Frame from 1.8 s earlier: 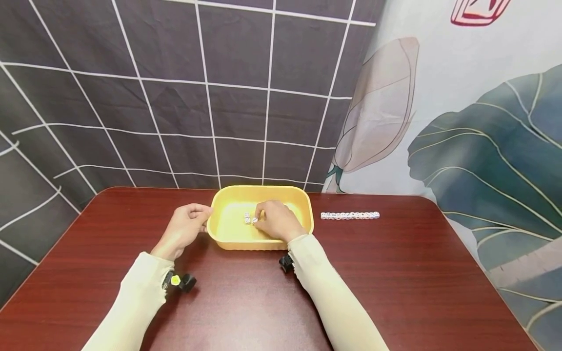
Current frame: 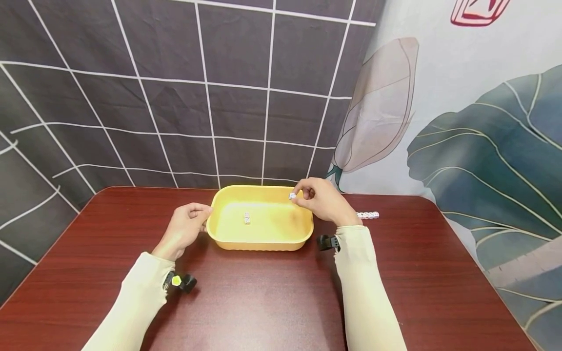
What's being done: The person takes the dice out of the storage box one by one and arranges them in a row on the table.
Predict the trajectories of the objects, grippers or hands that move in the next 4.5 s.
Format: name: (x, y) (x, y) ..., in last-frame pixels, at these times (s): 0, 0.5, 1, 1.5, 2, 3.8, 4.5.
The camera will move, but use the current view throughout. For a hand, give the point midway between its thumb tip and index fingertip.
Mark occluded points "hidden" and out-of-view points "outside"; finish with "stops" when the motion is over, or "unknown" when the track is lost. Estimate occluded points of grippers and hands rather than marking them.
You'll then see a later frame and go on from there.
small white die: (292, 197) (309, 192) (328, 189) (343, 189) (358, 190) (381, 214) hidden
right hand: (296, 200) (314, 196) (332, 194) (348, 194) (363, 193) (388, 216) (369, 198)

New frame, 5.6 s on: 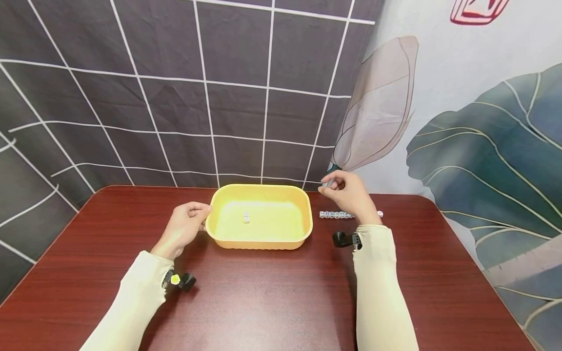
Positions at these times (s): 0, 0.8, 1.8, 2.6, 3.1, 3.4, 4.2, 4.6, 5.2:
small white die: (246, 214) (246, 214) (246, 214) (246, 215) (252, 222) (256, 220) (266, 209) (278, 202) (297, 197)
right hand: (325, 187) (298, 191) (259, 208) (252, 220) (257, 225) (260, 223) (270, 213) (282, 205) (301, 201)

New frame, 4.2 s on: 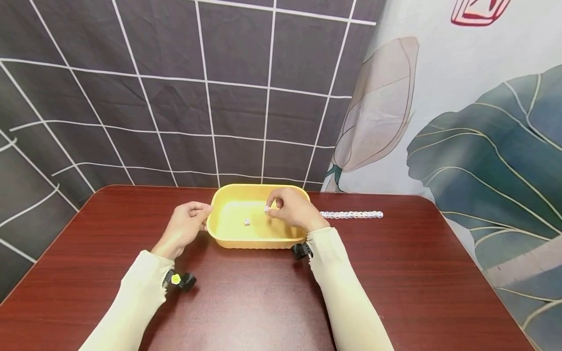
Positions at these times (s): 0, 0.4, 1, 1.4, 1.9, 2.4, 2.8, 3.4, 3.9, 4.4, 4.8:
small white die: (267, 209) (279, 202) (298, 197) (310, 194) (325, 192) (342, 193) (354, 193) (371, 195) (384, 202) (388, 211) (386, 212)
right hand: (271, 213) (282, 205) (301, 202) (314, 199) (328, 196) (348, 196) (359, 196) (375, 197) (390, 204) (395, 213) (392, 215)

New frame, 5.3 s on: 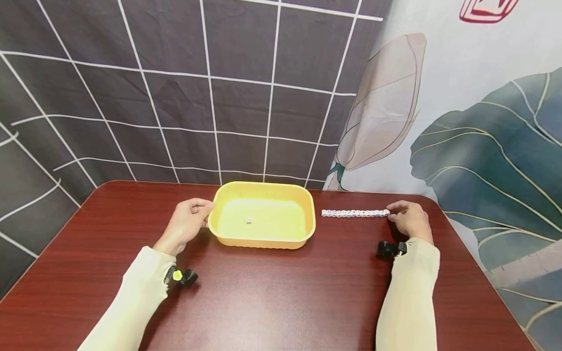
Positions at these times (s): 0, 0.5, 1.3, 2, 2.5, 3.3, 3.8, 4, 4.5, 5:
right hand: (395, 213) (385, 205) (351, 194) (321, 191) (301, 193) (267, 203) (256, 215) (254, 219) stops

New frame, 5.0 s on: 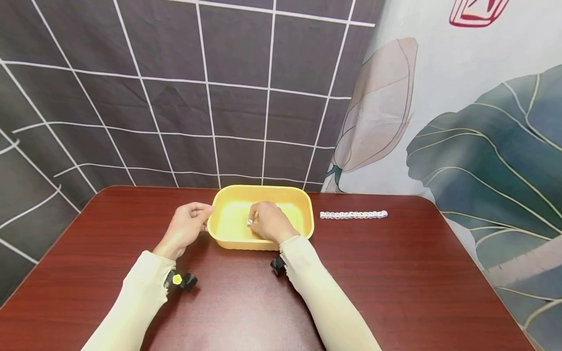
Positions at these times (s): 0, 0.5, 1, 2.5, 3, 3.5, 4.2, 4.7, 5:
small white die: (250, 222) (257, 216) (264, 210) (311, 193) (330, 192) (346, 191) (369, 195) (383, 199) (389, 205)
right hand: (253, 224) (260, 221) (268, 213) (316, 197) (336, 196) (352, 195) (374, 197) (388, 200) (395, 205)

